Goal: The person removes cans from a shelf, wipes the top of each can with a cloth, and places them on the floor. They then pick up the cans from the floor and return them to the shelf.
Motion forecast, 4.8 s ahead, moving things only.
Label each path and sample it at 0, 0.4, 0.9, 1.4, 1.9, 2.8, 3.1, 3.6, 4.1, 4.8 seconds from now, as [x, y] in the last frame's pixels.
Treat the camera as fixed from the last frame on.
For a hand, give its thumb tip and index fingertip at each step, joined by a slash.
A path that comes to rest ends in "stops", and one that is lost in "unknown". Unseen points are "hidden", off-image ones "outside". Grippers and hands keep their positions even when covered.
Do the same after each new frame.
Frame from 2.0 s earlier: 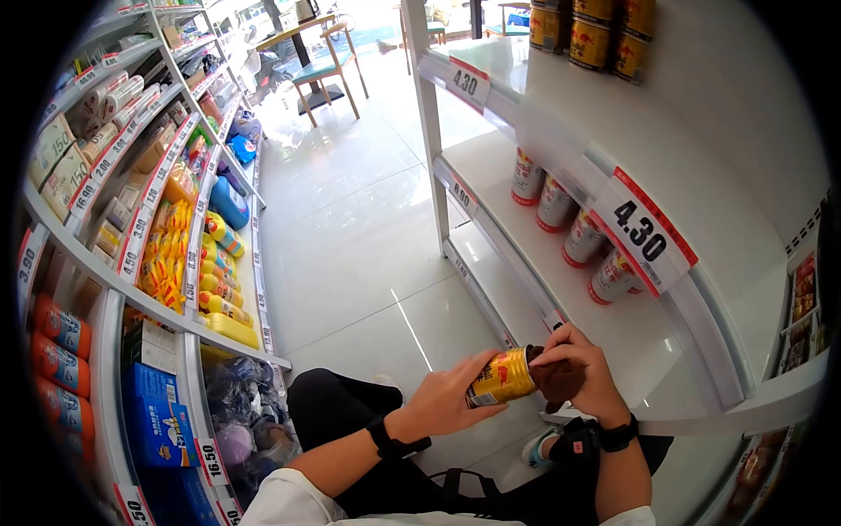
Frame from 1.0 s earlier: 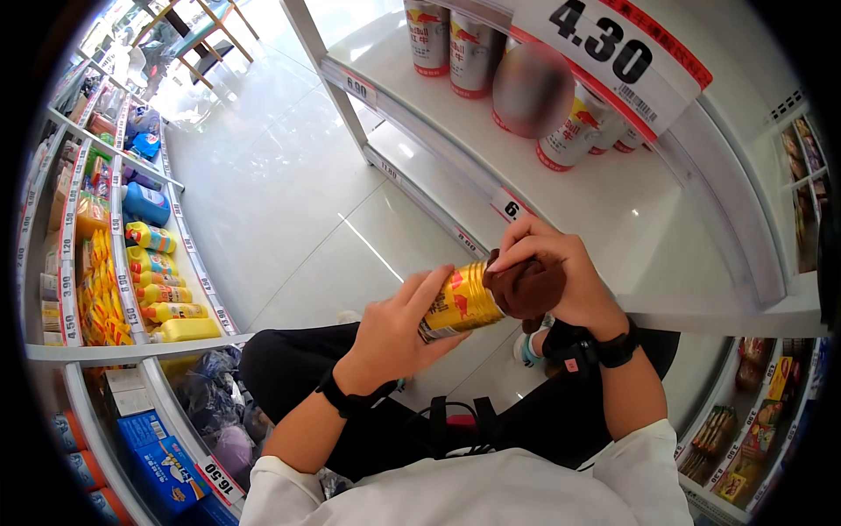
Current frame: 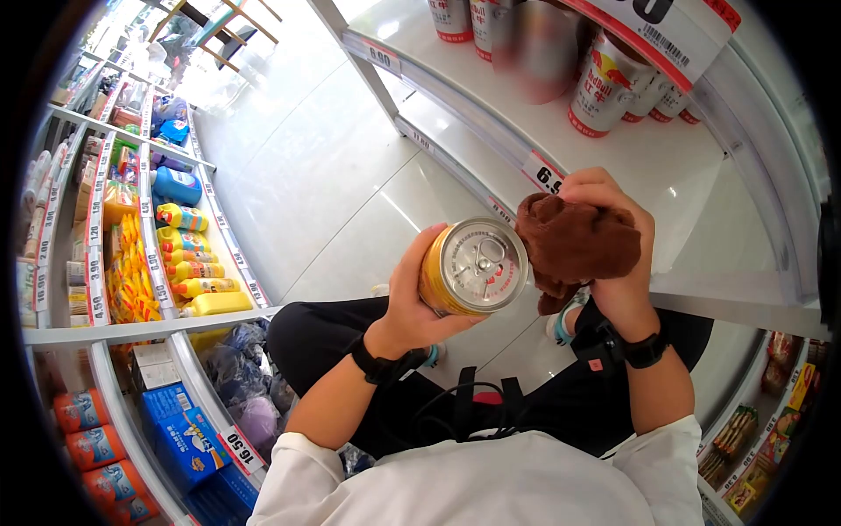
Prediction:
brown cloth: [576, 243] [579, 241] [559, 236] [553, 232] [488, 272] [473, 305] [473, 317] [473, 311] [464, 269] [473, 268]
gold Red Bull can: [470, 270] [479, 280] [490, 263] [471, 231] [388, 184] [376, 190] [396, 193] [412, 197] [377, 193] [394, 194]
gold Red Bull can: hidden hidden hidden hidden [436, 271] [441, 269] [448, 281] [450, 273] [429, 254] [449, 258]
left hand: [484, 316]/[439, 222] [494, 316]/[452, 232] [503, 297]/[475, 217] [483, 265]/[453, 192] [387, 203]/[402, 184] [371, 203]/[399, 192] [386, 202]/[421, 199] [403, 203]/[437, 206] [381, 194]/[399, 193] [413, 201]/[395, 184]
right hand: [551, 234]/[555, 196] [552, 240]/[558, 196] [533, 245]/[545, 216] [531, 251]/[528, 225] [469, 294]/[470, 234] [439, 316]/[457, 243] [444, 312]/[463, 241] [446, 303]/[461, 236] [443, 285]/[437, 216] [459, 255]/[447, 219]

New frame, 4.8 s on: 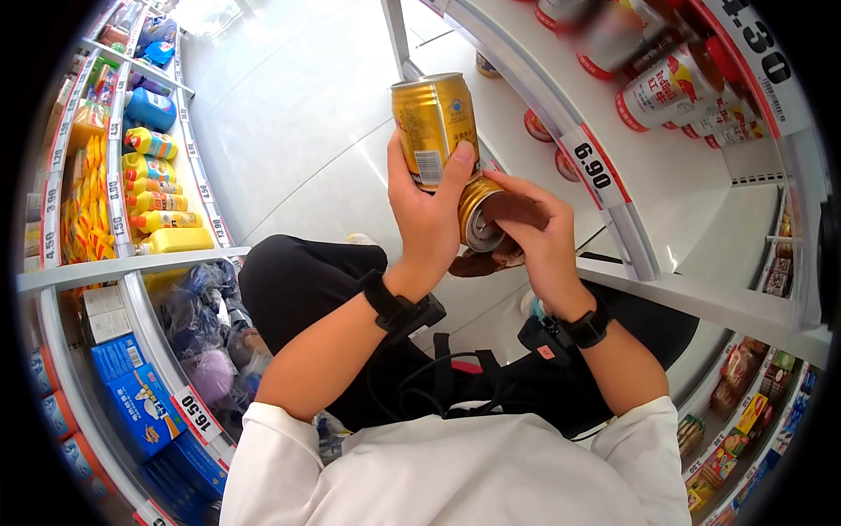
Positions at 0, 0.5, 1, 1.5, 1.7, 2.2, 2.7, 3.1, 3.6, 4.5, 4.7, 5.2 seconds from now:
brown cloth: [506, 230] [497, 250] [504, 247] [506, 250] [504, 253] [493, 274] [506, 424] outside [612, 481] [576, 414] [574, 426] [638, 495]
gold Red Bull can: [435, 129] [423, 115] [440, 124] [438, 127] [435, 128] [431, 149] [422, 206] outside [715, 446] [683, 419] [680, 434] [647, 476]
gold Red Bull can: [484, 214] [467, 201] [473, 211] [472, 214] [470, 217] [466, 236] [472, 332] [610, 505] [630, 475] [588, 412] stops
left hand: [463, 141]/[434, 119] [440, 119]/[433, 119] [458, 129]/[447, 127] [455, 133]/[445, 128] [452, 134]/[445, 131] [444, 158]/[440, 153] [458, 293]/[402, 208] outside/[669, 439] [711, 468]/[725, 424] [672, 436]/[690, 404] [661, 454]/[686, 424] [629, 475]/[661, 465]
right hand: [493, 213]/[484, 171] [500, 225]/[480, 167] [499, 215]/[483, 172] [503, 220]/[484, 178] [502, 228]/[482, 183] [472, 287]/[477, 203] [482, 436]/[559, 356] outside [621, 471]/[631, 471] [582, 407]/[591, 410] [581, 420]/[592, 422] [632, 487]/[667, 475]

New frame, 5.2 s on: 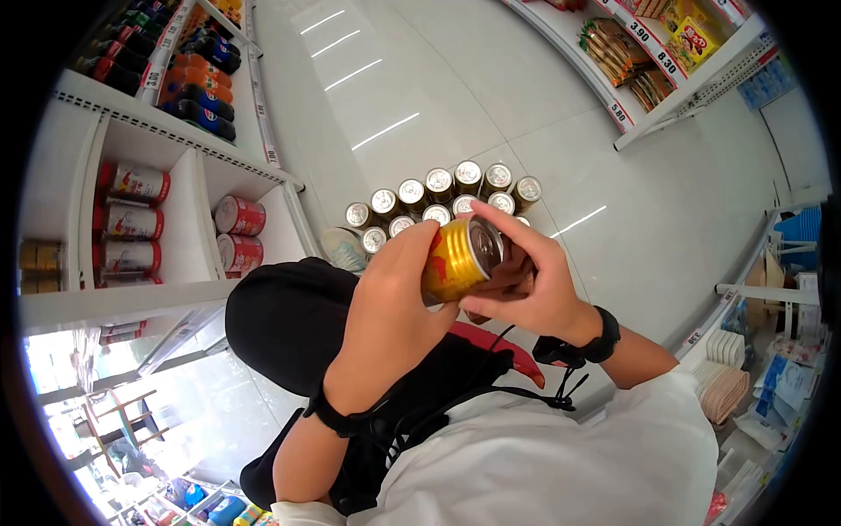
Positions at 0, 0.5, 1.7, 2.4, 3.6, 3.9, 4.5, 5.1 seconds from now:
brown cloth: [506, 275] [563, 247] [532, 233] [191, 475] [222, 388] [217, 387] [183, 406] [196, 416]
gold Red Bull can: [459, 259] [547, 228] [526, 222] hidden hidden hidden hidden hidden
gold Red Bull can: hidden hidden hidden hidden [50, 298] [45, 310] [92, 456] [153, 457]
left hand: [455, 293]/[439, 226] [211, 289]/[162, 239] [174, 428]/[166, 411] [62, 410]/[60, 392] [41, 275]/[41, 297] [36, 290]/[39, 304] [103, 447]/[95, 439] [152, 436]/[147, 420]
right hand: [468, 298]/[471, 201] [541, 241]/[557, 207] [520, 235]/[534, 201] [199, 488]/[179, 464] [214, 399]/[213, 379] [209, 399]/[206, 379] [162, 398]/[166, 399] [173, 401]/[178, 398]

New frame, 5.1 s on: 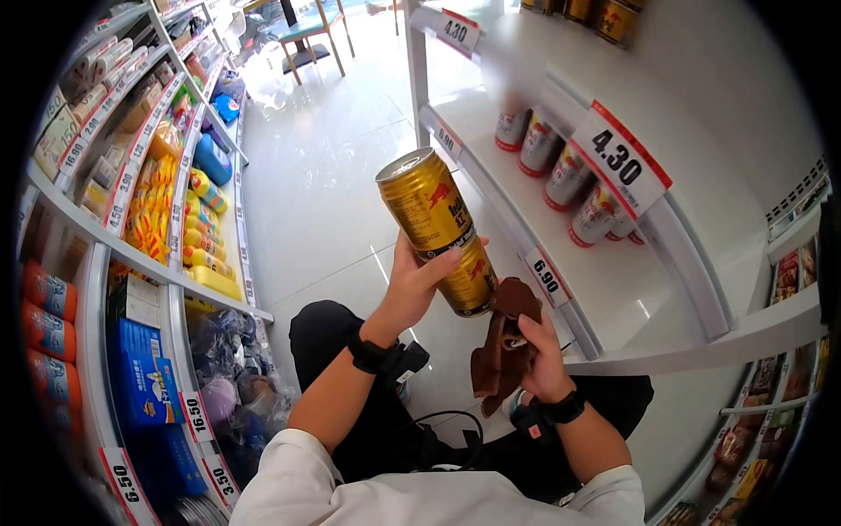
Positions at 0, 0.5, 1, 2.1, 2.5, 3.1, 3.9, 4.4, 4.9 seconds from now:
brown cloth: [506, 342] [496, 341] [515, 252] [559, 261] [565, 288] [567, 282] [544, 281] [544, 296] [466, 343]
gold Red Bull can: [424, 201] [398, 195] [486, 224] [519, 286] [511, 289] [510, 302] [507, 301] [507, 295] [463, 348]
gold Red Bull can: [464, 277] [436, 274] [476, 309] hidden hidden hidden hidden [443, 297] [391, 244]
left hand: [470, 240]/[466, 199] [428, 224]/[444, 213] [489, 261]/[494, 225] [521, 327]/[514, 260] [508, 328]/[505, 261] [506, 340]/[504, 265] [498, 335]/[495, 272] [459, 290]/[447, 231] [365, 220]/[393, 215]
right hand: [529, 309]/[515, 293] [510, 316]/[500, 290] [504, 267]/[511, 228] [551, 261]/[554, 241] [550, 302]/[544, 282] [561, 291]/[563, 269] [530, 287]/[540, 258] [508, 311]/[529, 267] [458, 351]/[466, 332]

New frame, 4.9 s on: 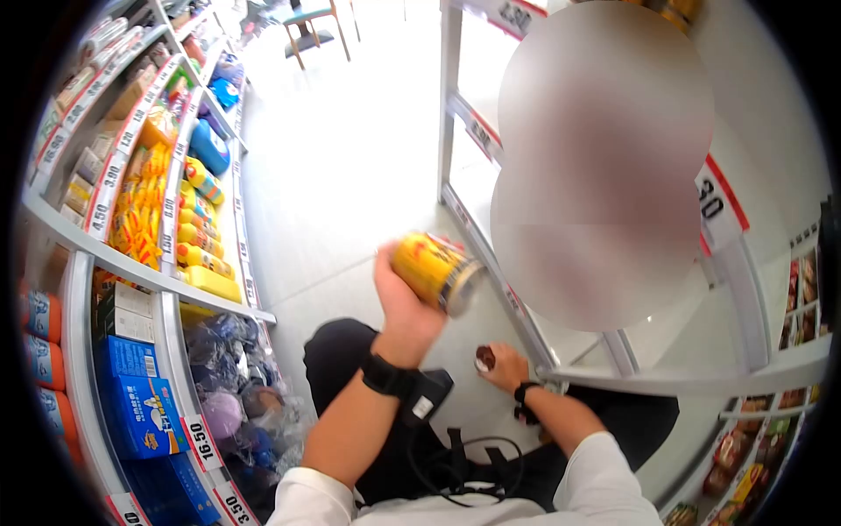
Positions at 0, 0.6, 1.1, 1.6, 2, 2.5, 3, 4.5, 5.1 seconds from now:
brown cloth: [486, 356] [480, 359] [484, 359] [488, 362] [491, 354] [557, 297] [562, 297] [540, 332] [546, 299]
gold Red Bull can: [435, 271] [449, 268] [456, 267] [456, 266] [461, 240] [493, 270] [530, 297] [515, 304] [502, 271]
left hand: [395, 237]/[428, 231] [410, 233]/[439, 230] [420, 231]/[447, 230] [414, 227]/[446, 229] [417, 208]/[447, 207] [505, 254]/[496, 228] [537, 313]/[535, 262] [510, 318]/[521, 272] [524, 285]/[495, 241]
right hand: [478, 365]/[486, 345] [470, 369]/[483, 345] [473, 370]/[488, 346] [477, 373]/[491, 349] [489, 360]/[493, 343] [566, 272]/[567, 250] [551, 296]/[556, 271] [531, 326]/[518, 290] [537, 308]/[537, 270]

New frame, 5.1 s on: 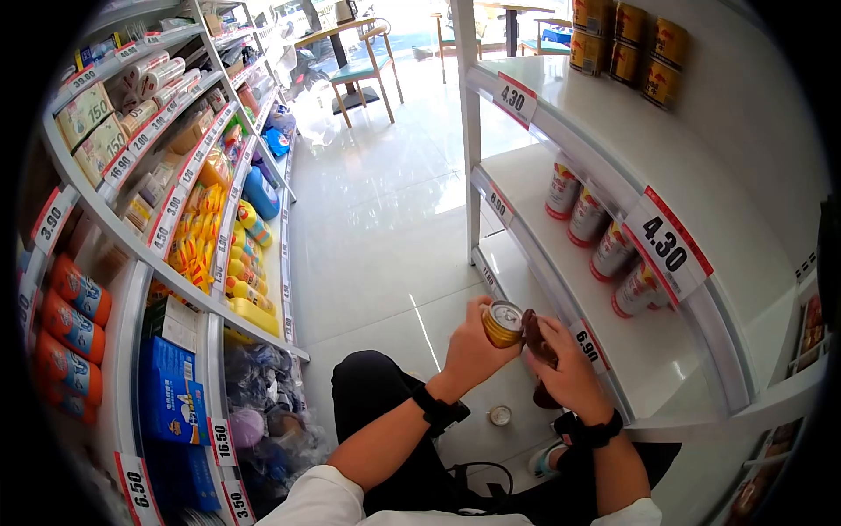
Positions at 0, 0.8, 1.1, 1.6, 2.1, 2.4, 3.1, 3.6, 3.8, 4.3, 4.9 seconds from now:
brown cloth: [539, 350] [542, 379] [547, 366] [546, 349] [560, 361] [548, 359] [576, 340] [562, 352] [560, 347] stops
gold Red Bull can: [502, 325] [518, 362] [519, 356] [534, 335] [535, 357] [520, 341] [535, 336] [536, 348] [531, 348] [513, 331] [502, 373]
left hand: [521, 338]/[497, 300] [521, 362]/[545, 325] [521, 354]/[526, 311] [547, 355]/[535, 303] [548, 391]/[550, 333] [537, 361]/[531, 315] [537, 359]/[529, 304] [536, 369]/[536, 325] [533, 364]/[532, 323] [527, 347]/[514, 310] [505, 379]/[499, 354]
right hand: [530, 357]/[532, 325] [513, 386]/[523, 337] [506, 387]/[524, 335] [512, 365]/[553, 311] [521, 397]/[546, 310] [507, 390]/[540, 311] [579, 317]/[565, 310] [564, 323]/[558, 325] [554, 323]/[549, 327] [544, 337]/[547, 326] [549, 350]/[554, 339]

